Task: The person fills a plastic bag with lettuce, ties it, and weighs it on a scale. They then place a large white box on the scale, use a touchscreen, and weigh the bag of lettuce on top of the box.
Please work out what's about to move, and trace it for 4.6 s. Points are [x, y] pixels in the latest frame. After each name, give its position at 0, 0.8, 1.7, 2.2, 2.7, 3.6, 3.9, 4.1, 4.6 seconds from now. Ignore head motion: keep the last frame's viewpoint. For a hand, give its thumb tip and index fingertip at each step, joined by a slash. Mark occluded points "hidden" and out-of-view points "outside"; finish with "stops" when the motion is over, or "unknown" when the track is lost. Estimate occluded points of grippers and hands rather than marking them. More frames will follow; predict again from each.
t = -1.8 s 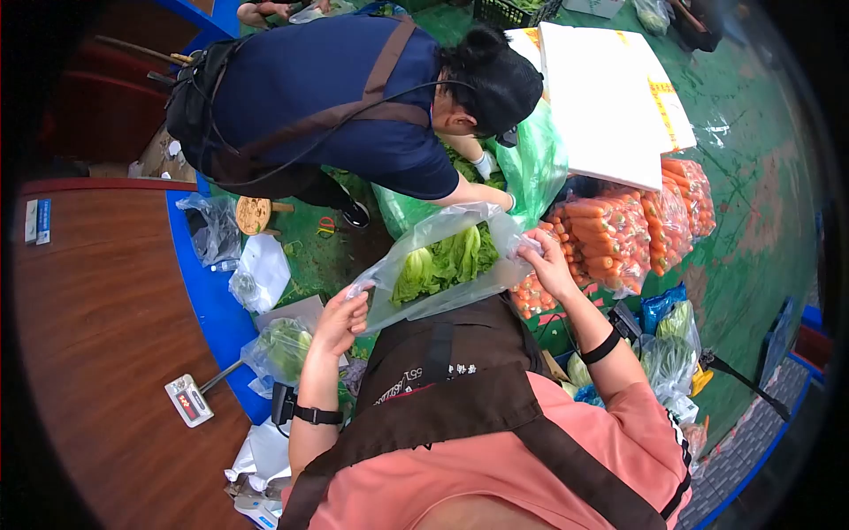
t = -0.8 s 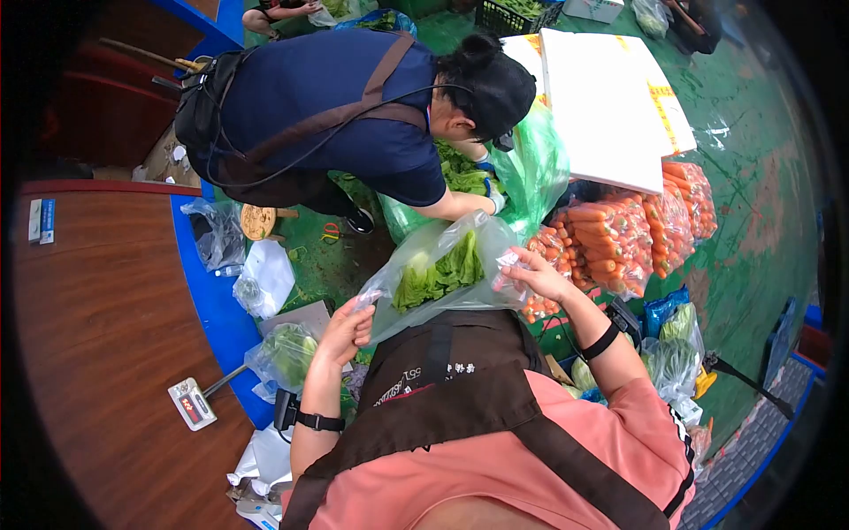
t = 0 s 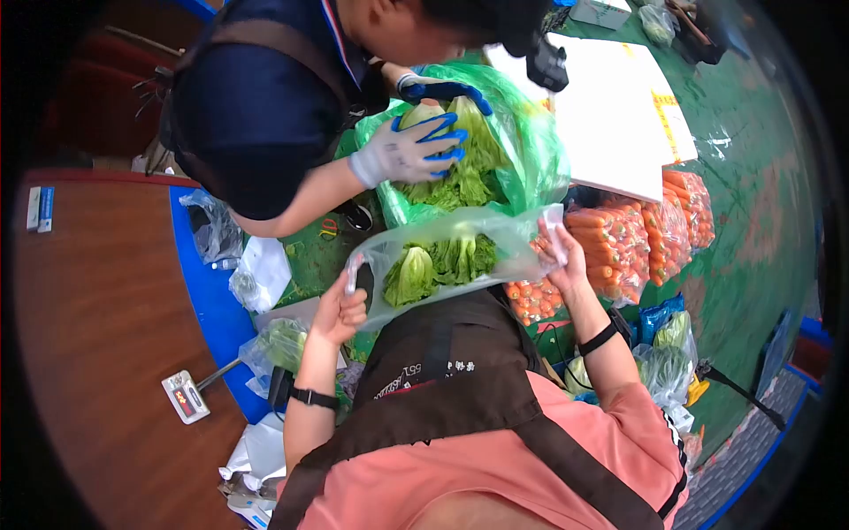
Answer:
clear plastic bag of lettuce: [446, 264] [459, 256] [462, 253] [460, 252] [455, 258] [330, 372] [306, 425] [303, 435] [273, 406]
clear plastic bag of lettuce: [277, 347] [277, 347] [277, 347] [277, 347] [277, 347] [277, 347] [277, 347] [277, 352] [266, 330]
left hand: [341, 275]/[357, 267] [348, 276]/[372, 274] [370, 283]/[385, 276] [354, 272]/[377, 273] [360, 281]/[382, 289] [303, 458]/[302, 453] [284, 461]/[286, 460] [284, 466]/[284, 465] [234, 441]/[233, 438]
right hand: [561, 227]/[548, 219] [544, 232]/[536, 229] [549, 226]/[542, 225] [553, 226]/[546, 223] [545, 235]/[538, 233] [284, 322]/[284, 303] [239, 395]/[253, 381] [246, 396]/[257, 385] [223, 370]/[222, 369]

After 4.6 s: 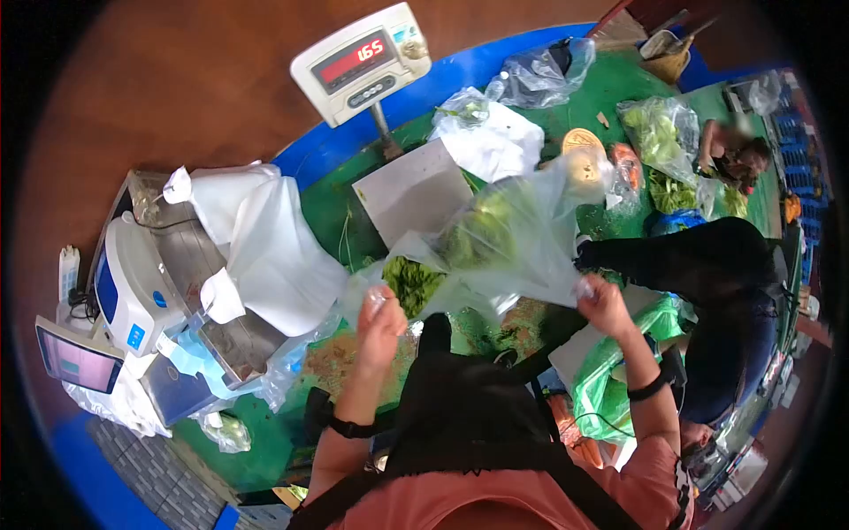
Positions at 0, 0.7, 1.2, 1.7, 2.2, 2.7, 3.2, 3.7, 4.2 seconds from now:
clear plastic bag of lettuce: [409, 281] [437, 227] stops
clear plastic bag of lettuce: [511, 236] [597, 383] [517, 463] [494, 529] outside outside [399, 489] [395, 496] outside
small white label sticker: hidden hidden hidden hidden [170, 362] [170, 362] [170, 362] [176, 312] outside
left hand: [387, 305]/[389, 293] [555, 314]/[522, 261] [495, 507]/[493, 505] outside outside outside [228, 407]/[229, 396] [163, 327]/[167, 319] outside
right hand: [584, 301]/[578, 290] [624, 484]/[628, 474] outside outside outside outside outside outside outside

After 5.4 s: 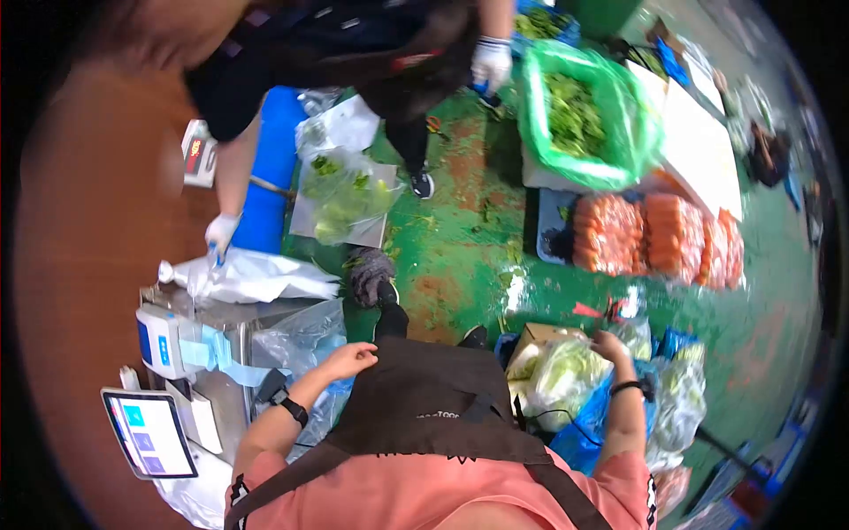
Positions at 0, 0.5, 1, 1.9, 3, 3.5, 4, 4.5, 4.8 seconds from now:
clear plastic bag of lettuce: [345, 193] [339, 189] [286, 170] [258, 497] [191, 502] [168, 491] [259, 486] outside outside
small white label sticker: hidden hidden hidden hidden [171, 375] [171, 375] [263, 446] [430, 508] outside
left hand: [376, 359]/[375, 348] [326, 345]/[327, 337] [257, 233]/[246, 223] outside [214, 526]/[207, 514] [179, 512]/[173, 507] [187, 334]/[187, 330] outside/[438, 526] outside
right hand: [589, 347]/[593, 342] [369, 180]/[376, 172] [281, 208]/[276, 204] outside/[330, 526] [201, 516]/[196, 517] [214, 512]/[208, 504] [266, 511]/[271, 508] outside outside

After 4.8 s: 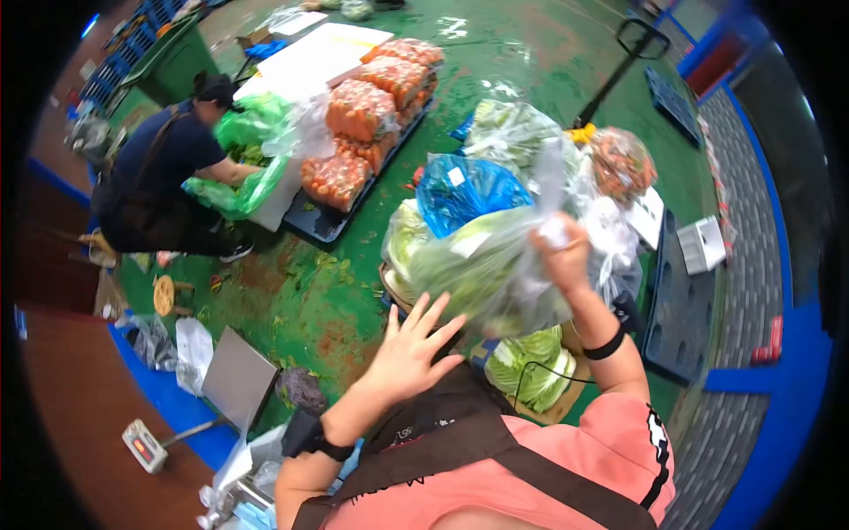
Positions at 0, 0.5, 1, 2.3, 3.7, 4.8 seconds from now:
clear plastic bag of lettuce: [488, 272] [514, 159] [390, 109] hidden hidden hidden
clear plastic bag of leafy lettuce: [308, 129] [308, 129] [308, 129] [218, 254] [239, 172] [255, 163]
left hand: [450, 359]/[445, 313] [268, 353]/[265, 346] [211, 259]/[213, 256] [146, 193]/[160, 195] [156, 131]/[165, 127] [178, 164]/[180, 167]
right hand: [532, 234]/[541, 235] [524, 173]/[534, 167] [270, 154]/[272, 124] [223, 199]/[218, 199] [237, 87]/[238, 86] [251, 80]/[250, 81]

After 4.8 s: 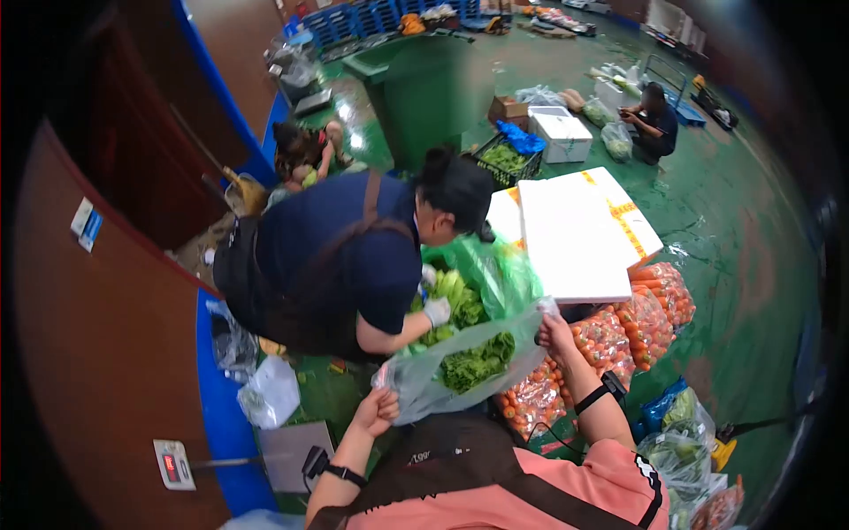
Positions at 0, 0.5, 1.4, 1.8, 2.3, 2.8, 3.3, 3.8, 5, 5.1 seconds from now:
clear plastic bag of leafy lettuce: [467, 363] [459, 354] [456, 378] [493, 379] [505, 378] [508, 380] [508, 378] [507, 377] [335, 462] [307, 472]
left hand: [382, 386]/[384, 392] [371, 363]/[378, 351] [377, 400]/[389, 392] [420, 390]/[434, 381] [438, 382]/[444, 376] unknown
right hand: [543, 315]/[537, 306] [538, 304]/[534, 309] [523, 339]/[516, 341] [580, 328]/[570, 326] [570, 331]/[565, 334] [574, 324]/[563, 324] [577, 324]/[566, 325] [577, 324]/[566, 326] [346, 428]/[348, 433] [314, 431]/[317, 436]

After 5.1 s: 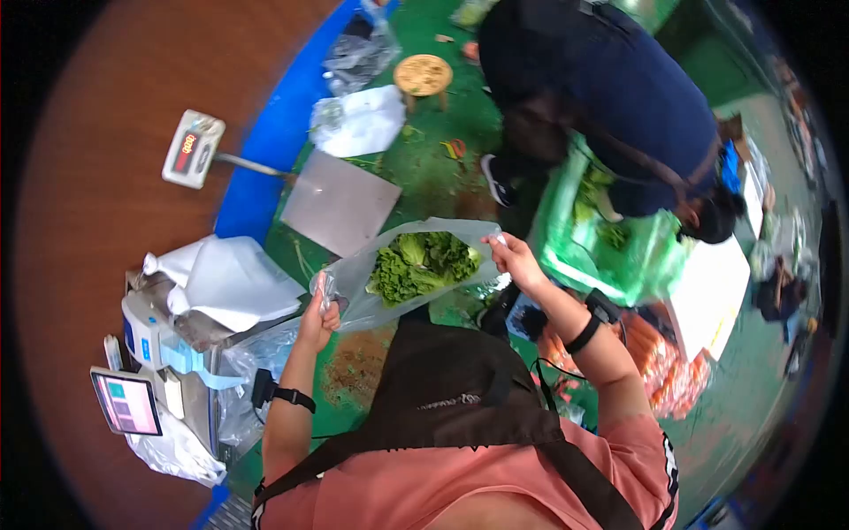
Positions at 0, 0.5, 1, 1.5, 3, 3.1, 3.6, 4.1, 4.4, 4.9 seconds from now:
clear plastic bag of leafy lettuce: [414, 269] [312, 204] [319, 202] [321, 199] [548, 269] [549, 271] [537, 288] [467, 263] [339, 232] [297, 208]
left hand: [319, 289]/[326, 275] [279, 247]/[283, 241] [302, 233]/[303, 241] [296, 228]/[293, 224] [487, 225]/[499, 223] [489, 226]/[502, 224] [479, 213]/[505, 226] [346, 234]/[370, 230] [270, 271]/[280, 261] [294, 248]/[281, 260]
right hand: [491, 239]/[481, 244] [352, 169]/[355, 168] [351, 177]/[368, 166] [363, 189]/[366, 190] [606, 296]/[598, 286] [608, 296]/[600, 286] [614, 303]/[607, 296] [543, 259]/[535, 252] [400, 195]/[394, 190] [320, 182]/[320, 162]

